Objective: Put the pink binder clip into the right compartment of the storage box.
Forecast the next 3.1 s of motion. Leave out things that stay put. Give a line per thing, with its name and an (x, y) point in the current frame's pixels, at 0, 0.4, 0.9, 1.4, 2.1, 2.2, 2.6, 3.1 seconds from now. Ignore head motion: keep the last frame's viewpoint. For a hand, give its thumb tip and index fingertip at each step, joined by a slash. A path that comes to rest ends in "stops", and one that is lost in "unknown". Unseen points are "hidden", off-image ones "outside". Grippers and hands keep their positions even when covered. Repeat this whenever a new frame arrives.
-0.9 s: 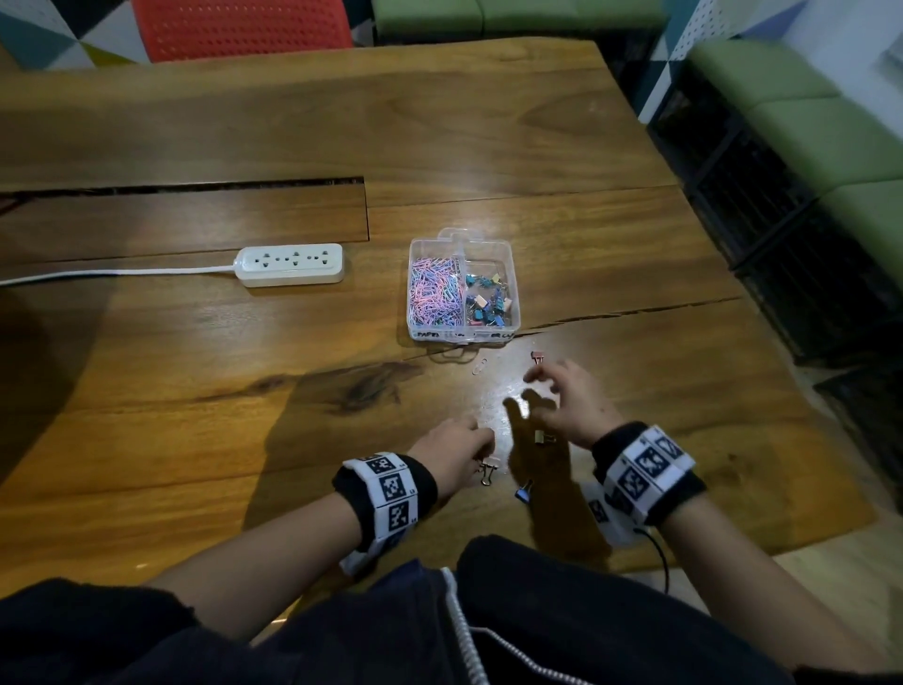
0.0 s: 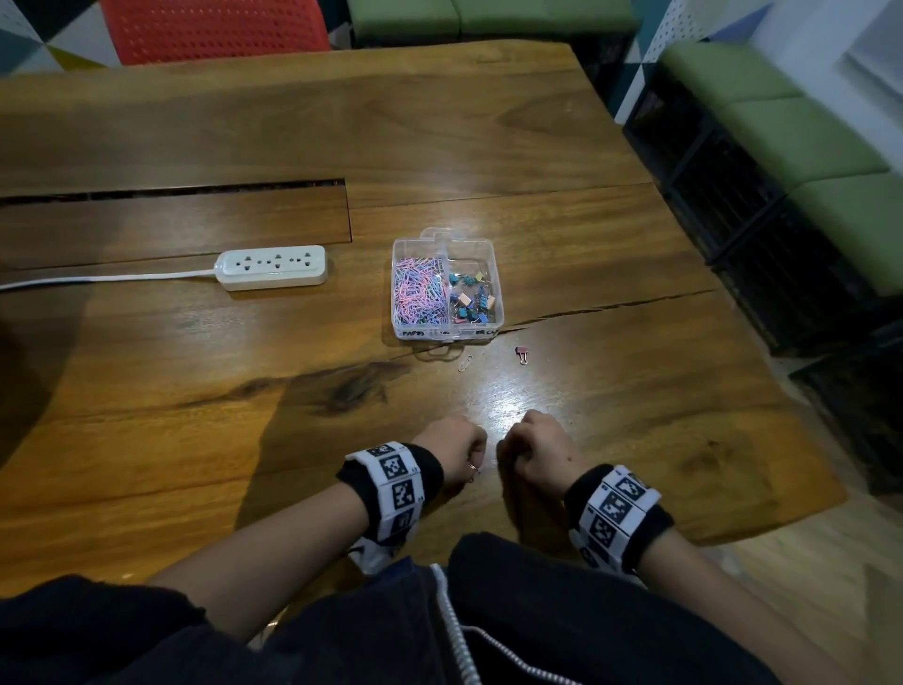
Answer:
small pink binder clip: (522, 354) (522, 354) (522, 354) (506, 329) (483, 292) (480, 299) hidden hidden
pale pink binder clip with wire handles: (474, 466) (445, 442) (433, 433) (465, 299) hidden hidden hidden hidden
left hand: (472, 458)/(480, 461) (443, 446)/(452, 444) (433, 425)/(438, 417) (471, 309)/(475, 297) (481, 354)/(486, 349) (471, 364)/(482, 356) (467, 371)/(476, 368) (437, 301)/(446, 299)
right hand: (516, 446)/(505, 436) (519, 439)/(505, 431) (492, 316)/(487, 308) (512, 355)/(512, 347) (490, 290)/(490, 287) (486, 298)/(485, 296) (493, 324)/(491, 317) (500, 344)/(498, 340)

